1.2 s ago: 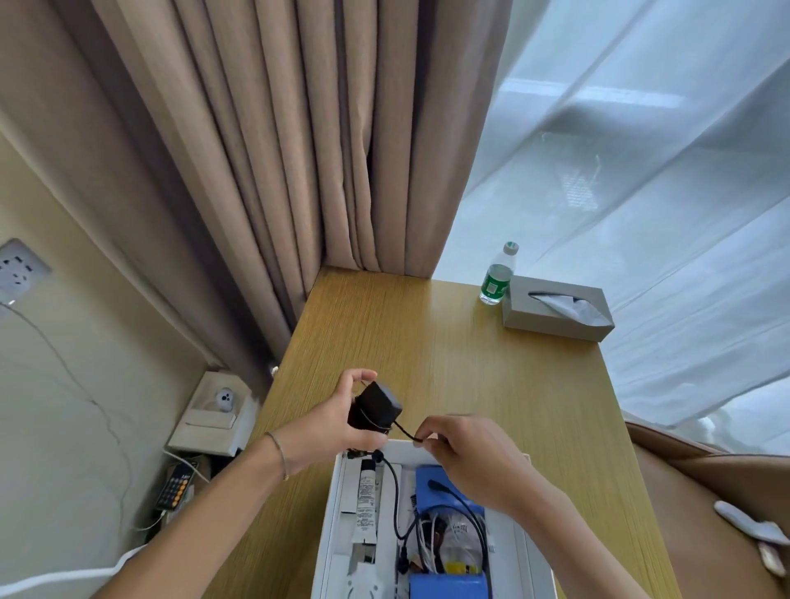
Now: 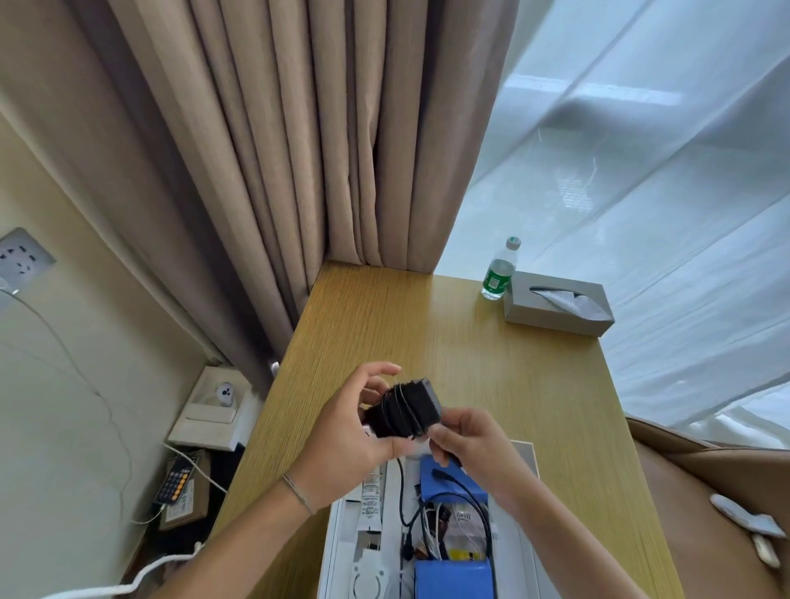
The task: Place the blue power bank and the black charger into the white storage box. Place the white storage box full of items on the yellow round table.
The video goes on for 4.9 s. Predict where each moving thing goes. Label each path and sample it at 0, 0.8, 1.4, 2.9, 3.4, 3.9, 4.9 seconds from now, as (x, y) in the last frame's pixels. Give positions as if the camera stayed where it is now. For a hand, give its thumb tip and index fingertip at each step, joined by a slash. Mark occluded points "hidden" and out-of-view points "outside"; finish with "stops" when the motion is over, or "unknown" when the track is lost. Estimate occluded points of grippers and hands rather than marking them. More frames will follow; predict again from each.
black charger with cable: (405, 410) (424, 462) (454, 521) (459, 534) (464, 512) (442, 559) hidden
white storage box with items: (432, 529) (432, 529) (432, 529) (438, 528) (438, 505) (426, 538) hidden
left hand: (418, 449)/(402, 374) (434, 498)/(429, 434) (380, 463)/(390, 445) (341, 504)/(326, 529) (345, 463)/(329, 482) (354, 452)/(328, 460) outside
right hand: (427, 427)/(419, 441) (443, 462)/(451, 444) (463, 522)/(466, 502) (537, 537)/(554, 547) (545, 531)/(562, 543) outside unknown

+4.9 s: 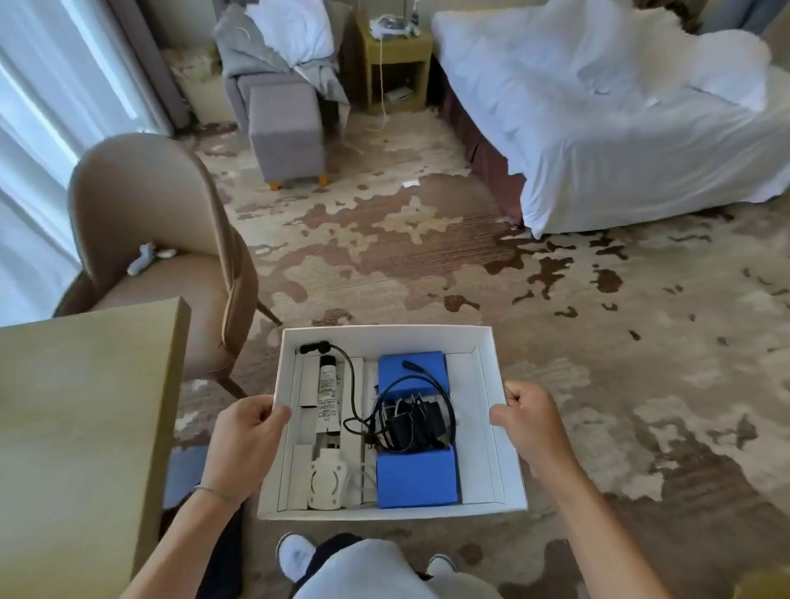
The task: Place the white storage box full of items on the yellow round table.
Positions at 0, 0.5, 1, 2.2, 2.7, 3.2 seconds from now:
black charger with cable: (412, 422) (677, 494) outside outside outside outside
white storage box with items: (391, 420) (667, 481) outside outside outside outside
left hand: (286, 406)/(263, 438) (542, 406)/(537, 423) (743, 439)/(747, 443) outside outside outside
right hand: (497, 420)/(522, 410) (779, 545)/outside outside outside outside outside

